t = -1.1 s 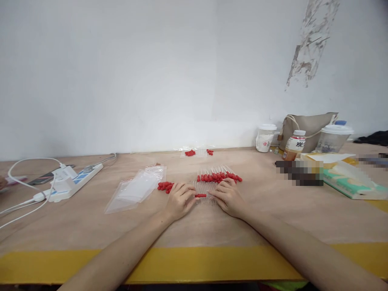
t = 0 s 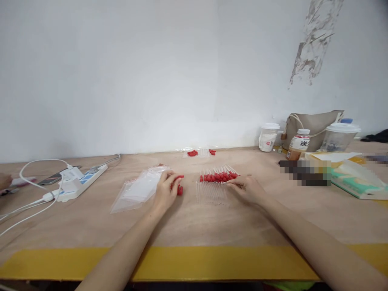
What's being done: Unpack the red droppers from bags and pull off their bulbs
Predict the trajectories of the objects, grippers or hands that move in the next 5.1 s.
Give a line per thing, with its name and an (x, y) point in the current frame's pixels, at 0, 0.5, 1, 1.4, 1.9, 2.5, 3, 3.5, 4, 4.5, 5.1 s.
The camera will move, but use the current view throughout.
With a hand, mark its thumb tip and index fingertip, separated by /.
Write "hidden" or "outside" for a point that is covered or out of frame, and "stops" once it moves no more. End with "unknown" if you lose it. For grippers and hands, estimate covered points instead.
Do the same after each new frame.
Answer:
red dropper bulb: (181, 176) (159, 184) (159, 188) hidden hidden hidden hidden hidden hidden hidden hidden
clear dropper tube: (229, 184) (227, 192) hidden hidden hidden hidden hidden hidden hidden hidden hidden
red dropper bulb: hidden hidden hidden hidden (207, 177) (194, 186) (205, 196) (205, 203) (187, 184) (157, 177) (161, 185)
clear dropper tube: hidden hidden hidden hidden hidden (207, 178) (214, 196) (213, 203) (228, 182) (222, 193) hidden
left hand: (176, 180)/(180, 178) (159, 183)/(157, 182) (158, 177)/(159, 178) (204, 183)/(202, 182) (210, 180)/(209, 177) (189, 190)/(192, 191) (197, 199)/(201, 200) (203, 201)/(200, 207) (181, 186)/(186, 183) (159, 178)/(156, 176) (162, 175)/(161, 174)
right hand: (232, 183)/(228, 184) (231, 189)/(227, 191) (230, 188)/(223, 185) (230, 187)/(226, 184) (227, 189)/(223, 185) (226, 186)/(224, 178) (217, 197)/(212, 193) (217, 202)/(215, 204) (229, 182)/(225, 181) (225, 189)/(221, 191) (225, 188)/(223, 188)

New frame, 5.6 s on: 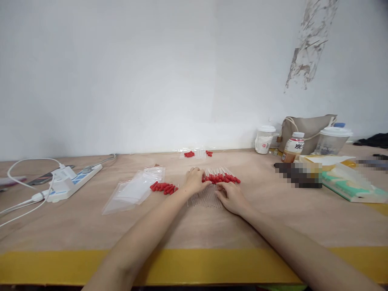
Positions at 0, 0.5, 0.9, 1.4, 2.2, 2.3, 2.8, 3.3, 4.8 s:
red dropper bulb: (204, 177) (196, 177) (192, 194) (197, 201) (164, 178) (154, 172) (154, 181) hidden hidden
clear dropper tube: hidden (207, 172) (206, 194) (206, 201) (218, 184) (219, 184) (214, 194) hidden hidden
left hand: (210, 182)/(206, 180) (193, 179)/(194, 179) (188, 196)/(188, 195) (198, 204)/(197, 201) (163, 182)/(167, 180) (153, 176)/(156, 172) (156, 183)/(155, 181) (161, 176)/(162, 174) (202, 205)/(205, 198)
right hand: (218, 192)/(216, 186) (221, 185)/(218, 182) (213, 195)/(210, 186) (210, 201)/(207, 201) (223, 187)/(220, 189) (223, 185)/(220, 185) (214, 193)/(215, 193) (220, 185)/(222, 194) (211, 201)/(208, 200)

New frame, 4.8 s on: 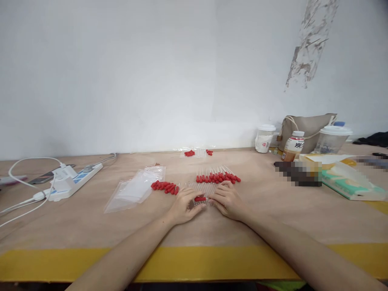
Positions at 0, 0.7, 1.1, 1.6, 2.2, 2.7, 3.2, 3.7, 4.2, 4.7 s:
red dropper bulb: (200, 199) (176, 180) (153, 174) (156, 184) hidden hidden hidden hidden hidden hidden
clear dropper tube: (210, 198) (224, 182) (221, 190) hidden hidden hidden hidden hidden hidden hidden
red dropper bulb: hidden hidden hidden hidden hidden hidden (199, 174) (201, 194) (202, 200) (204, 200)
clear dropper tube: hidden hidden hidden hidden hidden hidden (205, 163) (211, 194) (210, 200) (212, 199)
left hand: (203, 203)/(205, 196) (175, 180)/(179, 177) (153, 175)/(152, 169) (157, 177)/(157, 181) (196, 181)/(193, 182) (213, 174)/(208, 178) (196, 180)/(196, 182) (198, 196)/(199, 195) (200, 200)/(198, 203) (195, 199)/(199, 204)
right hand: (211, 199)/(209, 199) (227, 182)/(223, 183) (223, 188)/(219, 189) (216, 201)/(215, 191) (226, 181)/(227, 189) (224, 184)/(220, 180) (224, 182)/(223, 177) (214, 196)/(211, 194) (215, 199)/(215, 203) (216, 198)/(223, 205)

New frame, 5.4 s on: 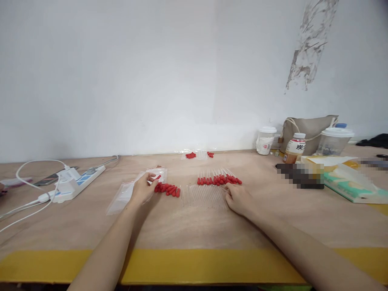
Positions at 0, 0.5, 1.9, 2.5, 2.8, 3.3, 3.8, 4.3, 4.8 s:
red dropper bulb: (158, 177) (162, 185) hidden hidden hidden hidden hidden hidden hidden
red dropper bulb: hidden hidden (195, 191) (201, 202) (202, 207) (165, 172) (160, 177) (157, 185) (155, 188)
clear dropper tube: hidden hidden (209, 190) (209, 202) (210, 206) (228, 186) (223, 193) hidden hidden
left hand: (158, 180)/(156, 177) (164, 180)/(164, 182) (190, 193)/(191, 195) (204, 205)/(202, 203) (203, 208)/(197, 209) (163, 178)/(166, 172) (160, 179)/(158, 179) (157, 177)/(157, 178) (156, 178)/(155, 180)
right hand: (230, 192)/(226, 192) (223, 191)/(223, 191) (219, 194)/(220, 175) (213, 202)/(210, 203) (214, 204)/(215, 208) (232, 187)/(229, 187) (224, 192)/(222, 190) stops

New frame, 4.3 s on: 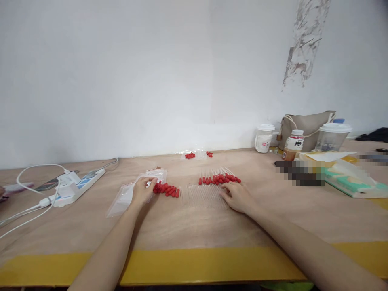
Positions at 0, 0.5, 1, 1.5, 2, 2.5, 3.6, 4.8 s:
red dropper bulb: (156, 186) (154, 189) (153, 193) (157, 194) hidden hidden hidden hidden
red dropper bulb: hidden hidden hidden (201, 181) (200, 182) (191, 173) (202, 199) (151, 176)
clear dropper tube: hidden hidden hidden hidden (201, 174) (195, 165) (207, 199) (229, 185)
left hand: (156, 179)/(156, 180) (155, 179)/(154, 181) (158, 198)/(152, 194) (151, 186)/(147, 190) (200, 182)/(194, 183) (190, 178)/(188, 181) (201, 202)/(204, 197) (151, 179)/(152, 173)
right hand: (222, 191)/(221, 189) (222, 190)/(222, 189) (222, 190)/(222, 190) (222, 190)/(222, 191) (227, 186)/(222, 187) (224, 186)/(222, 180) (211, 198)/(208, 199) (235, 187)/(230, 185)

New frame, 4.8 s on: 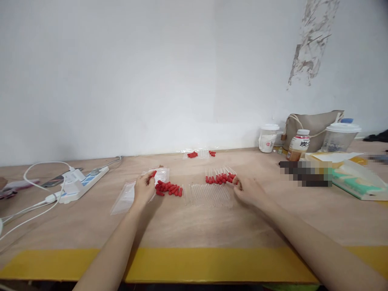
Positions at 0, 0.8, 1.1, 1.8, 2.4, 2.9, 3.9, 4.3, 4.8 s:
red dropper bulb: (153, 174) (160, 185) hidden hidden hidden hidden hidden hidden hidden
red dropper bulb: hidden hidden hidden (201, 173) (203, 193) (205, 199) (163, 170) (162, 175) (161, 182)
clear dropper tube: hidden hidden hidden (204, 165) (211, 192) (212, 199) (224, 179) (223, 190) hidden
left hand: (154, 177)/(155, 171) (162, 173)/(163, 174) (197, 180)/(195, 182) (202, 173)/(199, 176) (202, 193)/(203, 191) (204, 198)/(203, 199) (161, 174)/(165, 168) (162, 177)/(160, 175) (161, 173)/(161, 174)
right hand: (238, 187)/(233, 184) (227, 186)/(226, 190) (236, 178)/(234, 184) (232, 180)/(230, 178) (213, 195)/(209, 190) (216, 198)/(213, 201) (228, 181)/(223, 180) (226, 188)/(222, 189) (218, 198)/(220, 192)

